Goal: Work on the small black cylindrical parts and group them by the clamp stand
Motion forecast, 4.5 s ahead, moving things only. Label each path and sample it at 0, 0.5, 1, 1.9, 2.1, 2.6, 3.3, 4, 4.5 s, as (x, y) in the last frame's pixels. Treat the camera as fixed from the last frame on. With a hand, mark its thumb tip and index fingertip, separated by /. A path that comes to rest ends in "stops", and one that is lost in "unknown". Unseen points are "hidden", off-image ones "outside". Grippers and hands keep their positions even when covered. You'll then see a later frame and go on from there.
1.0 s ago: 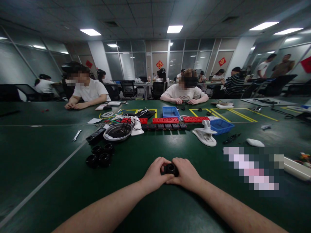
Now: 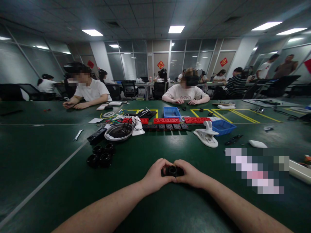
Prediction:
right hand: (173, 181)/(176, 173) (173, 186)/(172, 169) (176, 180)/(173, 174) (174, 184)/(171, 170) (175, 181)/(172, 172) (172, 181)/(176, 173) (176, 182)/(171, 172) (174, 181)/(176, 174) (172, 184)/(171, 169)

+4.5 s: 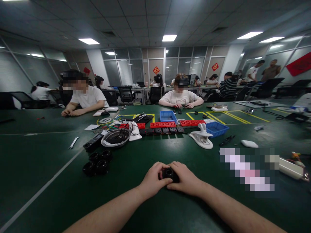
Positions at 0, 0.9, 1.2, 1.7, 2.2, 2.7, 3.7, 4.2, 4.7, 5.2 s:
small black cylindrical part: (168, 173) (167, 173) (168, 174) (169, 174) (168, 173) (168, 175) (160, 173) (104, 196) (85, 185) (89, 180)
small black cylindrical part: hidden hidden hidden hidden hidden hidden (176, 169) (173, 173) stops
small black cylindrical part: (175, 177) (173, 176) (175, 177) (177, 175) (174, 176) (176, 173) (179, 169) (178, 174) stops
left hand: (170, 181)/(170, 170) (170, 181)/(168, 171) (171, 181)/(170, 171) (173, 183)/(171, 171) (171, 181)/(168, 173) (170, 185)/(166, 165) (166, 180)/(161, 171) (107, 204)/(105, 192) (88, 190)/(84, 184) (91, 187)/(84, 188)
right hand: (169, 188)/(168, 172) (168, 183)/(171, 176) (169, 187)/(167, 173) (170, 184)/(171, 178) (168, 183)/(171, 175) (171, 179)/(171, 162) (174, 174)/(175, 164) (173, 177)/(169, 166) stops

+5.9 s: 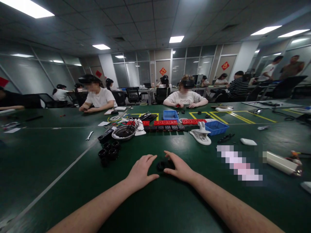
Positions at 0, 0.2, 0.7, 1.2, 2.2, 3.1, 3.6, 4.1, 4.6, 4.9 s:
small black cylindrical part: (161, 166) (161, 166) (125, 168) (83, 159) (100, 159) hidden hidden hidden (102, 154) (102, 154)
small black cylindrical part: (171, 165) (173, 162) (173, 161) stops
small black cylindrical part: (116, 145) (116, 145) (116, 145) (116, 145) (116, 145) (116, 145) (117, 145) (122, 144) (149, 151) (162, 155)
left hand: (158, 176)/(158, 156) (165, 172)/(167, 161) (127, 172)/(128, 165) (88, 158)/(85, 153) (103, 161)/(103, 155) (109, 152)/(105, 142) (119, 144)/(119, 136) (124, 146)/(125, 142) (150, 152)/(150, 148) (163, 157)/(163, 152)
right hand: (165, 172)/(165, 151) (168, 164)/(168, 150) (168, 162)/(167, 151) (168, 161)/(166, 150) (167, 162)/(165, 152) (167, 162)/(165, 153) (168, 164)/(166, 155) (168, 164)/(166, 156) (169, 164)/(166, 155) (172, 163)/(167, 151)

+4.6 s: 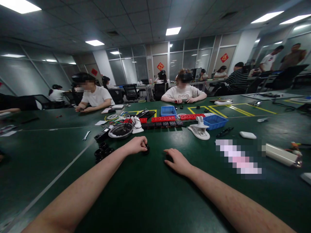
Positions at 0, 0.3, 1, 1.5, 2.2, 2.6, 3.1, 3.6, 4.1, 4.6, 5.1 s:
small black cylindrical part: (146, 149) (160, 153) (166, 154) (164, 152) (164, 154) (165, 154) (165, 154) (162, 157) (161, 161) stops
left hand: (147, 150)/(146, 146) (160, 155)/(160, 150) (167, 157)/(167, 151) (168, 159)/(162, 141) (167, 163)/(166, 154) (166, 164)/(166, 154) (165, 164)/(166, 153) (166, 163)/(164, 156) (167, 168)/(164, 158) (167, 170)/(164, 162) (168, 170)/(163, 161)
right hand: (166, 162)/(164, 152) (170, 160)/(164, 148) (165, 160)/(163, 150) (165, 159)/(163, 149) (164, 161)/(163, 148) (165, 159)/(161, 149) (164, 159)/(163, 151) (166, 159)/(161, 150) (165, 163)/(157, 156) (163, 165)/(162, 157) (162, 160)/(164, 148)

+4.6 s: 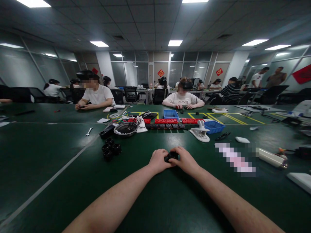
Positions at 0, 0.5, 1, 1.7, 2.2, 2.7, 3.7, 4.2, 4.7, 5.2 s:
small black cylindrical part: (174, 155) (174, 156) (178, 158) (175, 155) (179, 158) stops
left hand: (175, 165)/(171, 158) (175, 165)/(170, 158) (174, 161)/(172, 147) (175, 159)/(169, 151) (174, 160)/(172, 147) (174, 161)/(172, 151) stops
right hand: (171, 160)/(171, 153) (172, 155)/(172, 145) (180, 162)/(173, 150) (171, 160)/(175, 158) (175, 165)/(170, 154) (174, 163)/(173, 158) (176, 164)/(170, 157) (175, 164)/(175, 159) (172, 163)/(173, 153) (176, 164)/(172, 159)

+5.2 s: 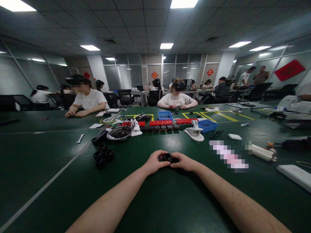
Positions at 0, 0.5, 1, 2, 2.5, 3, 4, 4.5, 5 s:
right hand: (171, 166)/(167, 161) (168, 166)/(171, 161) (170, 167)/(166, 161) (168, 167)/(171, 161) (167, 167)/(166, 155) (169, 166)/(166, 161) (170, 167)/(163, 157) (171, 168)/(165, 161) (166, 165)/(170, 160)

